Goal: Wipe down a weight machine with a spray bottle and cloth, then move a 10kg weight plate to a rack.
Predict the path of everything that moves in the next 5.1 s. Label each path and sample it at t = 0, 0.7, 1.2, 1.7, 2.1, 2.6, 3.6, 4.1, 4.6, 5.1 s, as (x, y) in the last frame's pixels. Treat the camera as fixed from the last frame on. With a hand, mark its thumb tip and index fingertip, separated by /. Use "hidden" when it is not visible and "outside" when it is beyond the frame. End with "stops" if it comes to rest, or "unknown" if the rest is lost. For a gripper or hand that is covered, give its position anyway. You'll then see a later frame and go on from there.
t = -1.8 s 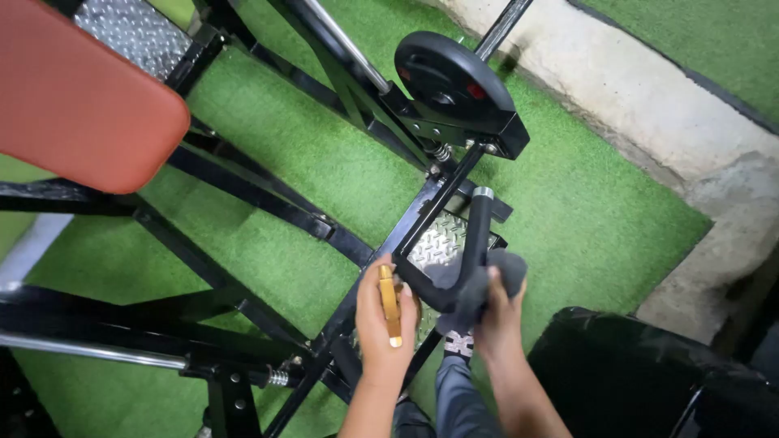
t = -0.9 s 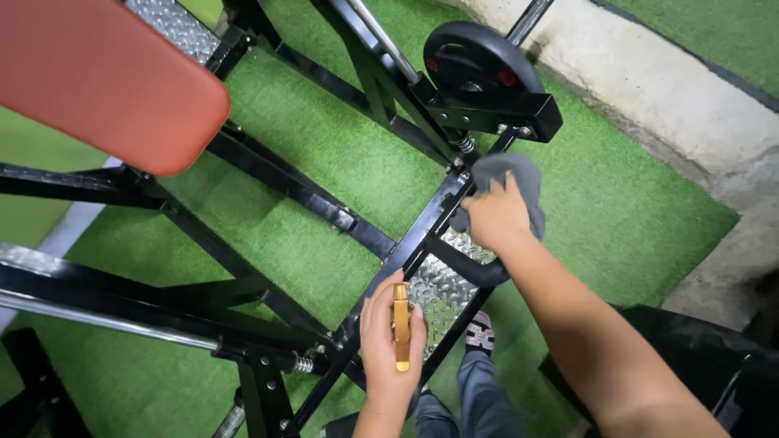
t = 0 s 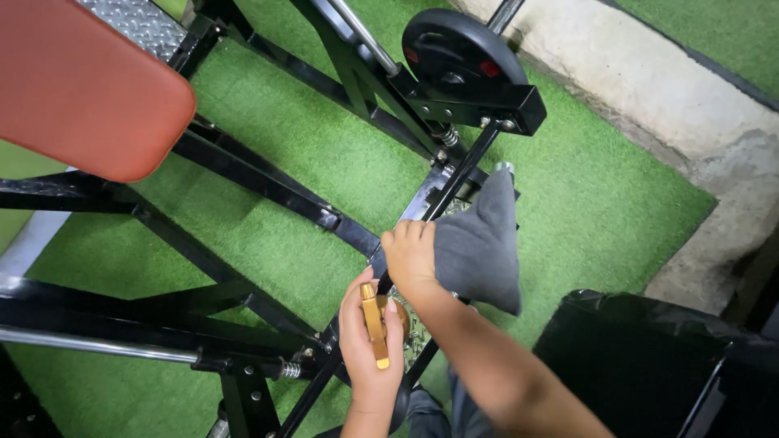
gold spray bottle: (381, 322) (371, 323) (375, 341) (370, 373) (436, 390) (484, 343) (469, 314) (400, 333) (377, 340) (354, 347)
dark grey cloth: (478, 249) (516, 226) (499, 204) (481, 253) (494, 330) (536, 316) (513, 221) (431, 321) (467, 250) (429, 267)
left hand: (389, 306)/(370, 282) (377, 305)/(359, 285) (387, 321)/(371, 300) (377, 353)/(353, 326) (443, 371)/(418, 336) (492, 344)/(486, 317) (479, 302)/(467, 282) (408, 327)/(398, 305) (363, 356)/(350, 341) (365, 347)/(353, 328)
right hand: (395, 246)/(397, 234) (536, 259)/(523, 228) (503, 213)/(514, 183) (458, 308)/(446, 277) (505, 346)/(510, 319) (565, 318)/(553, 302) (493, 236)/(504, 216) (405, 368)/(409, 343) (435, 282)/(436, 261) (357, 371)/(353, 354)

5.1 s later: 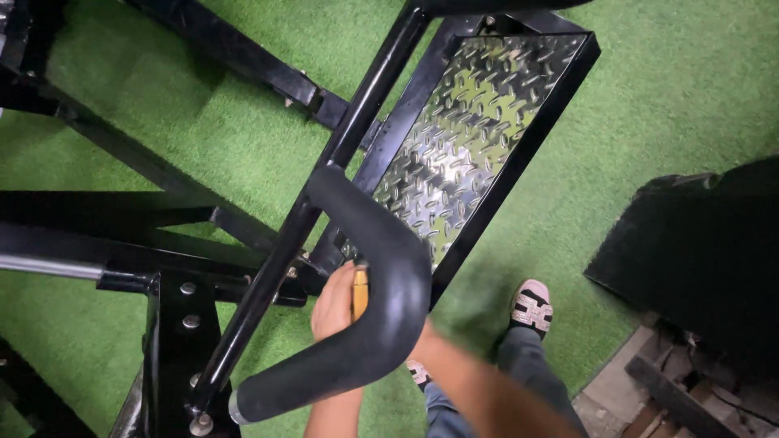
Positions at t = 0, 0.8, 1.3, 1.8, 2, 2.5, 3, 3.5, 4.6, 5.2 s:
gold spray bottle: (360, 296) (364, 270) (357, 235) (352, 227) (342, 235) (323, 242) (313, 226) (315, 213) hidden (504, 299)
dark grey cloth: (469, 174) (393, 223) (386, 184) (381, 148) (365, 178) (492, 40) (376, 143) (368, 155) (350, 216) (564, 88)
left hand: (379, 295)/(356, 266) (377, 258)/(346, 234) (359, 219)/(340, 201) (342, 212)/(314, 183) (338, 224)/(322, 194) (318, 229)/(292, 200) (307, 215)/(286, 191) (308, 201)/(283, 174) unknown
right hand: (374, 334)/(366, 312) (393, 280)/(379, 261) (436, 122)/(425, 96) (362, 219)/(352, 199) (368, 238)/(356, 221) (446, 100)/(445, 65) (364, 199)/(362, 183) (380, 167)/(375, 159) (359, 268)/(358, 251) (543, 154)/(513, 136)

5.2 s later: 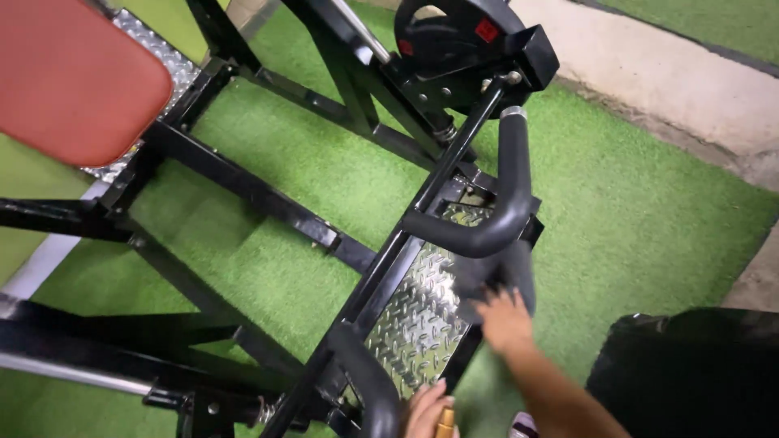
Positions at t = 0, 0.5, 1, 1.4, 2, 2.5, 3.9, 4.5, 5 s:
gold spray bottle: (447, 423) (467, 408) (454, 380) (428, 340) (435, 175) (483, 19) (429, 110) (420, 199) (376, 198)
dark grey cloth: (497, 277) (464, 336) (511, 186) (500, 171) (506, 139) (506, 126) (517, 183) (426, 202) (390, 52)
left hand: (455, 423)/(448, 408) (477, 396)/(464, 374) (454, 359)/(432, 327) (430, 308)/(405, 278) (456, 160)/(436, 118) (500, 12)/outside (428, 98)/(385, 91) (387, 189)/(346, 208) (366, 187)/(313, 225)
right hand: (484, 318)/(468, 302) (463, 382)/(463, 376) (510, 212)/(500, 196) (464, 212)/(465, 183) (497, 183)/(494, 161) (490, 156)/(492, 145) (508, 188)/(500, 169) (442, 235)/(430, 231) (381, 63)/(336, 28)

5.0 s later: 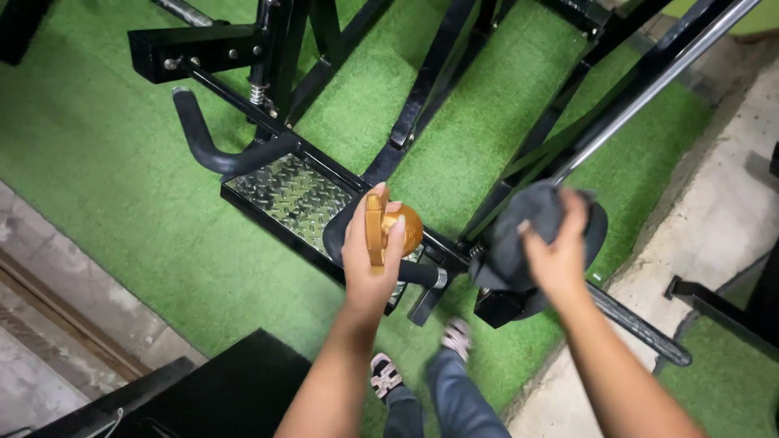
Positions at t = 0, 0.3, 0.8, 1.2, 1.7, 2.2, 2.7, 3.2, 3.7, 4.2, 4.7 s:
gold spray bottle: (392, 230) (392, 237) (383, 246) (381, 245) (374, 247) (376, 238) (373, 237) (375, 244) (376, 226) (343, 248) (239, 403)
dark grey cloth: (529, 237) (484, 252) (443, 211) (387, 213) (459, 287) (370, 198) (461, 277) (409, 256) (427, 275) (416, 272) (357, 237)
left hand: (398, 224)/(378, 190) (406, 228)/(382, 197) (389, 239)/(365, 210) (385, 240)/(359, 213) (379, 238)/(353, 211) (383, 240)/(355, 209) (378, 231)/(352, 207) (381, 234)/(352, 210) (386, 217)/(357, 192) (333, 237)/(306, 201) (207, 403)/(178, 373)
right hand: (520, 230)/(554, 196) (466, 297)/(469, 254) (456, 188)/(450, 183) (391, 238)/(384, 230) (469, 297)/(446, 257) (379, 224)/(373, 213) (479, 299)/(464, 268) (402, 328)/(405, 279) (430, 283)/(416, 266) (432, 297)/(418, 263) (344, 236)/(341, 201)

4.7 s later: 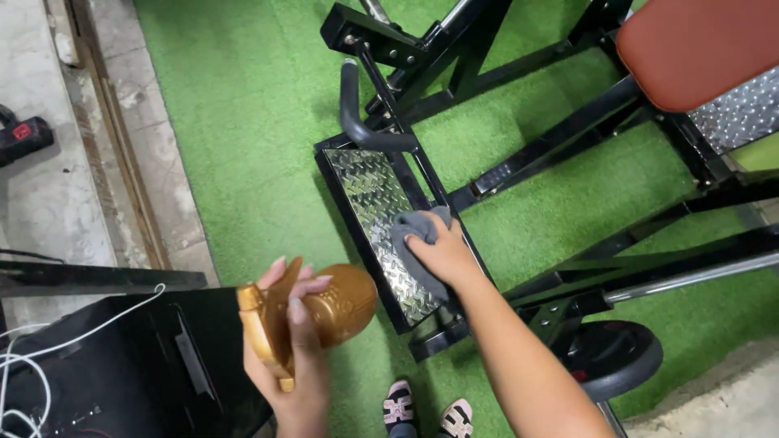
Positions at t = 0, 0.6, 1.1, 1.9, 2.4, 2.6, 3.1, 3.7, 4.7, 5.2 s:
gold spray bottle: (314, 316) (319, 316) (320, 323) (329, 315) (327, 325) (326, 323) (323, 312) (322, 313) (329, 330) (362, 345)
dark grey cloth: (420, 243) (424, 256) (455, 208) (410, 238) (444, 300) (400, 253) (376, 216) (369, 220) (398, 285) (467, 331)
left hand: (297, 302)/(277, 266) (307, 298)/(298, 268) (312, 306)/(302, 277) (321, 298)/(312, 271) (321, 306)/(310, 279) (321, 310)/(309, 282) (326, 297)/(308, 273) (323, 302)/(306, 274) (331, 312)/(328, 282) (369, 327)/(367, 293)
right hand: (412, 236)/(422, 207) (437, 319)/(419, 275) (461, 215)/(454, 213) (421, 311)/(407, 282) (470, 315)/(473, 294) (407, 298)/(402, 263) (374, 211)/(382, 198) (376, 238)/(376, 216) (393, 345)/(389, 290) (440, 363)/(467, 338)

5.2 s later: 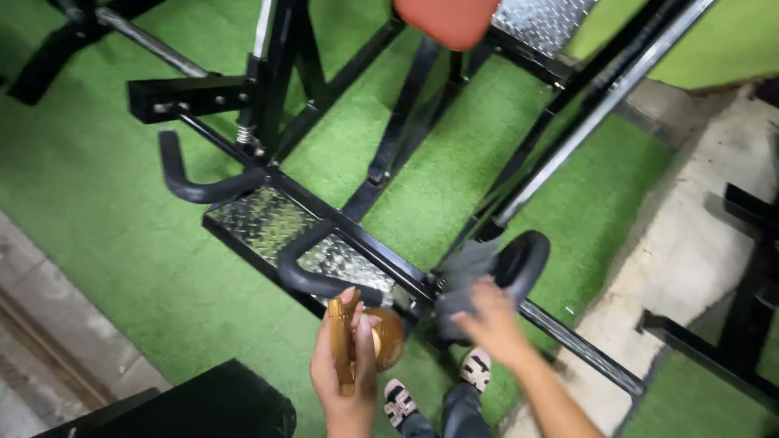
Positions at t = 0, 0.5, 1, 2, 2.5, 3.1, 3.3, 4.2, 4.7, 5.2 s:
gold spray bottle: (366, 341) (418, 334) (508, 324) (513, 304) (497, 309) (486, 309) (483, 317) (461, 293) (495, 286) (475, 280)
dark grey cloth: (465, 282) (448, 265) (514, 320) (505, 229) (487, 229) (506, 225) (500, 240) (519, 233) (448, 294) (507, 268)
left hand: (363, 323)/(348, 296) (416, 319)/(404, 293) (506, 304)/(496, 280) (512, 283)/(506, 261) (493, 291)/(484, 273) (481, 291)/(470, 272) (473, 299)/(458, 269) (456, 281)/(432, 248) (490, 273)/(475, 241) (467, 275)/(441, 250)
right hand: (456, 322)/(468, 288) (428, 286)/(433, 266) (558, 320)/(530, 310) (493, 252)/(493, 242) (498, 226)/(495, 219) (490, 265)/(497, 247) (484, 263)/(488, 244) (479, 262)/(477, 260) (438, 354)/(427, 335) (503, 319)/(483, 299)

